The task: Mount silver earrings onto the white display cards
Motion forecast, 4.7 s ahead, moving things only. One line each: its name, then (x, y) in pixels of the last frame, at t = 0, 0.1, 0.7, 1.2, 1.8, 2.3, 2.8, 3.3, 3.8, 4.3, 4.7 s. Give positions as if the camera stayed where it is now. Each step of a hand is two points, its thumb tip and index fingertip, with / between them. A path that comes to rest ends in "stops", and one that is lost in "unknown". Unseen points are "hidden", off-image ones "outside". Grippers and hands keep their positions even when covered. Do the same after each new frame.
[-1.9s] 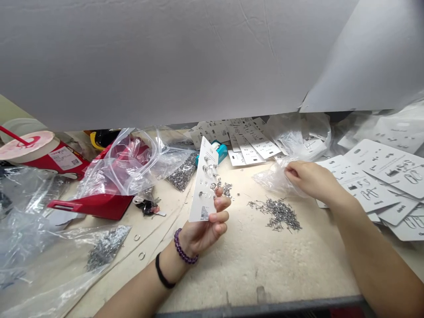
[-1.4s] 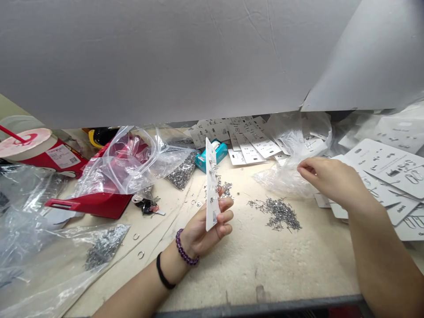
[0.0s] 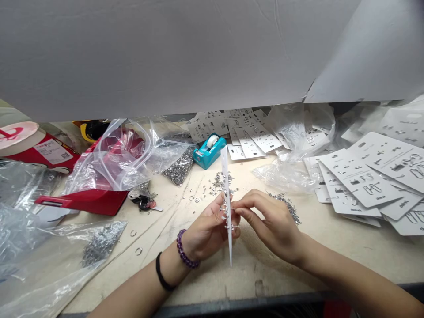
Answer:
white earring display card: (227, 205) (227, 205) (229, 204) (234, 205) (229, 207) (245, 201) (253, 242) (234, 217) (228, 233) (230, 235) (231, 236)
left hand: (232, 211)/(229, 205) (231, 210)/(229, 206) (233, 213)/(231, 204) (234, 215)/(233, 205) (234, 215)/(234, 205) (235, 207)/(235, 203) (225, 191)/(234, 185) (227, 195)/(234, 204) (226, 208)/(226, 219) (234, 218)/(226, 223) (235, 218)/(228, 222)
right hand: (241, 211)/(234, 213) (240, 211)/(233, 213) (242, 211)/(234, 214) (242, 212)/(234, 216) (240, 212)/(235, 216) (243, 209)/(240, 213) (254, 206)/(254, 211) (244, 221)/(241, 222) (245, 210)/(245, 218) (236, 217)/(235, 220) (236, 219)/(236, 220)

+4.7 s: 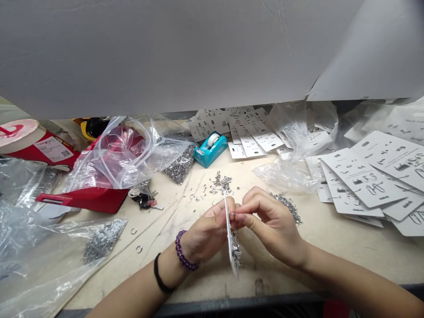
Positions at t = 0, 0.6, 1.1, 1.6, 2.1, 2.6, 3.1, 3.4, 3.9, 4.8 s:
white earring display card: (231, 235) (232, 236) (236, 234) (228, 230) (234, 230) (240, 233) (245, 238) (247, 238) (243, 239) (251, 202)
left hand: (236, 217)/(228, 221) (236, 219)/(228, 221) (235, 217)/(230, 220) (234, 212)/(230, 218) (238, 216)/(231, 218) (233, 216)/(228, 218) (234, 220)/(230, 222) (237, 219)/(230, 223) (238, 219)/(231, 219) (237, 201)/(232, 204)
right hand: (236, 218)/(237, 219) (237, 216)/(237, 219) (239, 216)/(238, 219) (240, 214)/(237, 214) (238, 214)/(235, 218) (238, 215)/(239, 219) (238, 216)/(242, 221) (237, 219)/(240, 224) (236, 221)/(239, 227) (269, 182)/(259, 174)

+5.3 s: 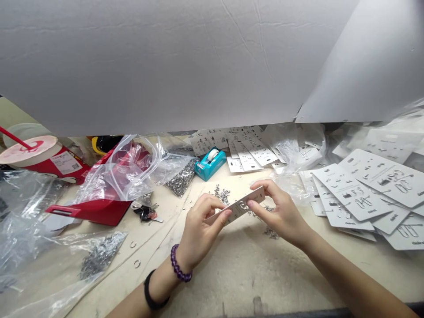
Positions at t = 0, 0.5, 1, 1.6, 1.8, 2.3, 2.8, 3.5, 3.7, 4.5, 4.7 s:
white earring display card: (237, 208) (236, 212) (231, 212) (229, 216) (229, 216) (230, 216) (230, 217) (294, 163) (409, 162) (389, 184) (389, 184)
white earring display card: (259, 148) (259, 148) (259, 148) (259, 148) (259, 148) (259, 148) (259, 148) (259, 148) (259, 148) (265, 155) (266, 144)
left hand: (227, 212)/(226, 212) (228, 211)/(227, 211) (224, 204)/(219, 205) (227, 207)/(221, 208) (226, 206)/(221, 207) (227, 205)/(220, 206) (227, 205)/(220, 207) (213, 198)/(219, 194) (213, 194)/(212, 192) (219, 202)/(222, 201) (223, 203)/(225, 204)
right hand: (251, 202)/(252, 191) (259, 193)/(253, 200) (247, 203)/(247, 179) (252, 199)/(246, 193) (253, 201)/(245, 194) (253, 199)/(244, 191) (252, 198)/(243, 193) (287, 198)/(307, 147) (373, 162)/(397, 137) (270, 155)/(261, 153) (290, 141)/(280, 143)

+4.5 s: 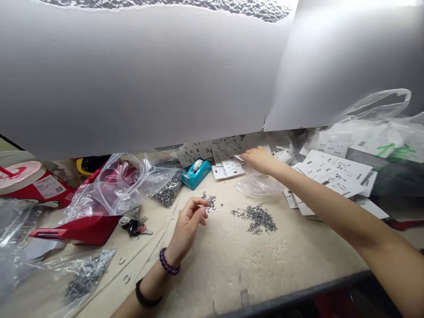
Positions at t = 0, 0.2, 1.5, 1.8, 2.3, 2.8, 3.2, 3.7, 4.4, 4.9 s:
white earring display card: (245, 161) (242, 152) (212, 193) (207, 189) (205, 188) (212, 193) (219, 196) (209, 194) stops
left hand: (204, 206)/(206, 205) (206, 206)/(209, 207) (213, 206)/(211, 198) (207, 202)/(206, 195) (208, 203)/(205, 198) (213, 209)/(212, 203) (217, 214)/(217, 208) (215, 210)/(210, 205) stops
right hand: (248, 161)/(240, 159) (259, 147)/(252, 149) (251, 209)/(247, 204) (252, 205)/(254, 213) (253, 208)/(255, 213) (226, 213)/(227, 196) (226, 214)/(223, 208) (247, 199)/(241, 201) (235, 212)/(234, 214) (241, 208)/(241, 211)

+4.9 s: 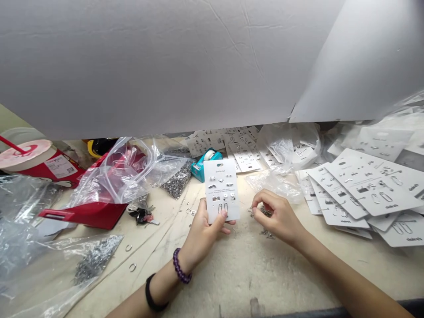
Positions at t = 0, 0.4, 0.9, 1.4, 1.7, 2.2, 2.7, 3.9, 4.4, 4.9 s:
white earring display card: (221, 190) (227, 192) (231, 194) (229, 194) (227, 194) (227, 197) (230, 195) (229, 197) (228, 198) (226, 203)
left hand: (228, 208)/(221, 200) (229, 212)/(220, 206) (231, 215)/(224, 209) (234, 214)/(225, 207) (233, 211)/(224, 204) (232, 214)/(226, 201) (237, 216)/(225, 202) (236, 214)/(223, 204) (235, 214)/(224, 201) (234, 221)/(228, 210)
right hand: (257, 209)/(256, 212) (247, 211)/(245, 214) (242, 211)/(242, 216) (242, 208)/(241, 211) (255, 203)/(251, 208) (248, 213)/(242, 214) (237, 223)/(237, 227) (238, 219)/(244, 231) (240, 221)/(240, 229) (242, 234)/(235, 237)

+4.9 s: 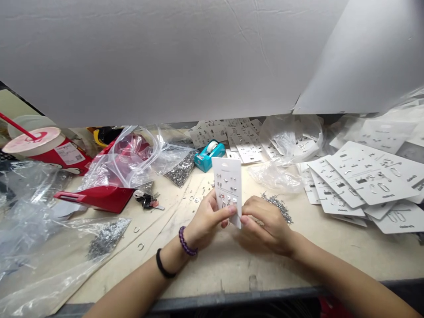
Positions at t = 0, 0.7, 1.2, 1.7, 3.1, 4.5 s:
white earring display card: (228, 190) (193, 174) (195, 173) (209, 183) (226, 193) (227, 194)
left hand: (236, 205)/(230, 197) (195, 188)/(200, 187) (196, 189)/(202, 185) (208, 195)/(215, 187) (230, 204)/(231, 205) (231, 205)/(231, 206)
right hand: (243, 218)/(236, 221) (232, 196)/(232, 198) (231, 195)/(231, 199) unknown

